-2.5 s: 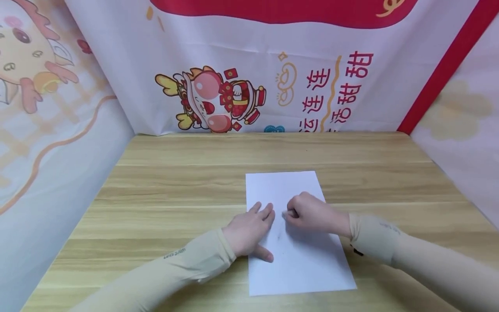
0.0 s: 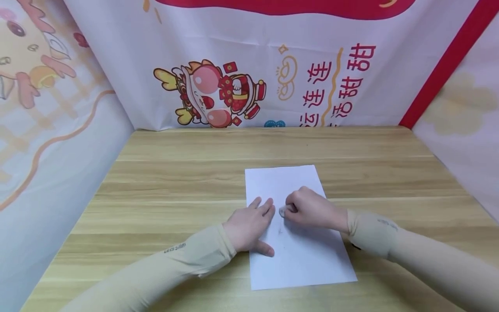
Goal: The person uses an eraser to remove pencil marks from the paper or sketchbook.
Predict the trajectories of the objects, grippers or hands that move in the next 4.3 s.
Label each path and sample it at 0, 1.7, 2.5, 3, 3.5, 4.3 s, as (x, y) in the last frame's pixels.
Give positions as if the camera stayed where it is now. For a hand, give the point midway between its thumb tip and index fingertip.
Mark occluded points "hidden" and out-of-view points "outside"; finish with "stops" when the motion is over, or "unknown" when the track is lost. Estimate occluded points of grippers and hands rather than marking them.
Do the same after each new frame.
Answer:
small white eraser: (283, 211) (279, 231) (285, 211) (280, 215) (279, 219) (276, 227)
right hand: (286, 217) (284, 231) (288, 220) (285, 222) unknown

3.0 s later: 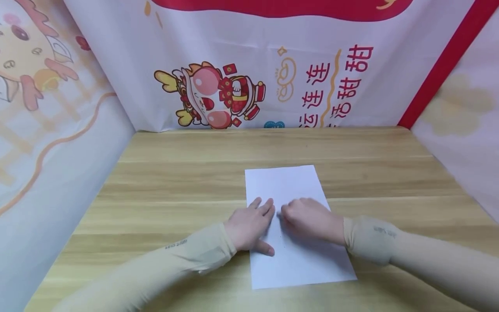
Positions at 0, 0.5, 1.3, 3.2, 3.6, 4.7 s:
small white eraser: (280, 214) (278, 218) (276, 226) hidden hidden (279, 221)

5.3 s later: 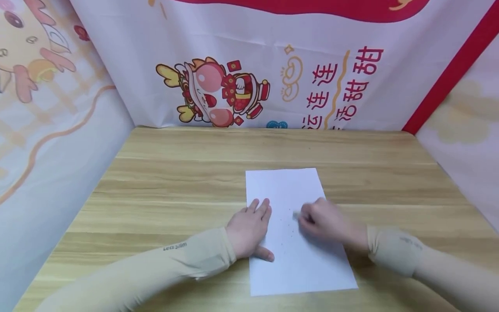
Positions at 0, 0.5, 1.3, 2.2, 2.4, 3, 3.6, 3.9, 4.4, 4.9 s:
small white eraser: (296, 216) (294, 242) (303, 240) (308, 223) (308, 224) (311, 225) (345, 196) (361, 192) (365, 191) (375, 189)
right hand: (301, 221) (298, 241) (306, 243) (310, 229) (310, 230) (313, 229) (340, 204) (353, 195) (359, 191) (373, 194)

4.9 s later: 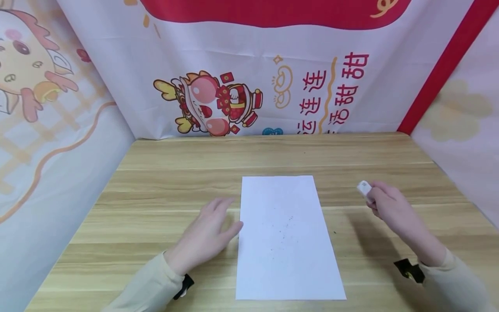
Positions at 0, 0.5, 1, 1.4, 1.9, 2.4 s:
small white eraser: (365, 189) (366, 189) (362, 186) (360, 184) (354, 185) hidden
left hand: (234, 210) (226, 209) (224, 210) stops
right hand: (363, 194) (356, 192) (354, 194) (354, 192) (348, 193) unknown

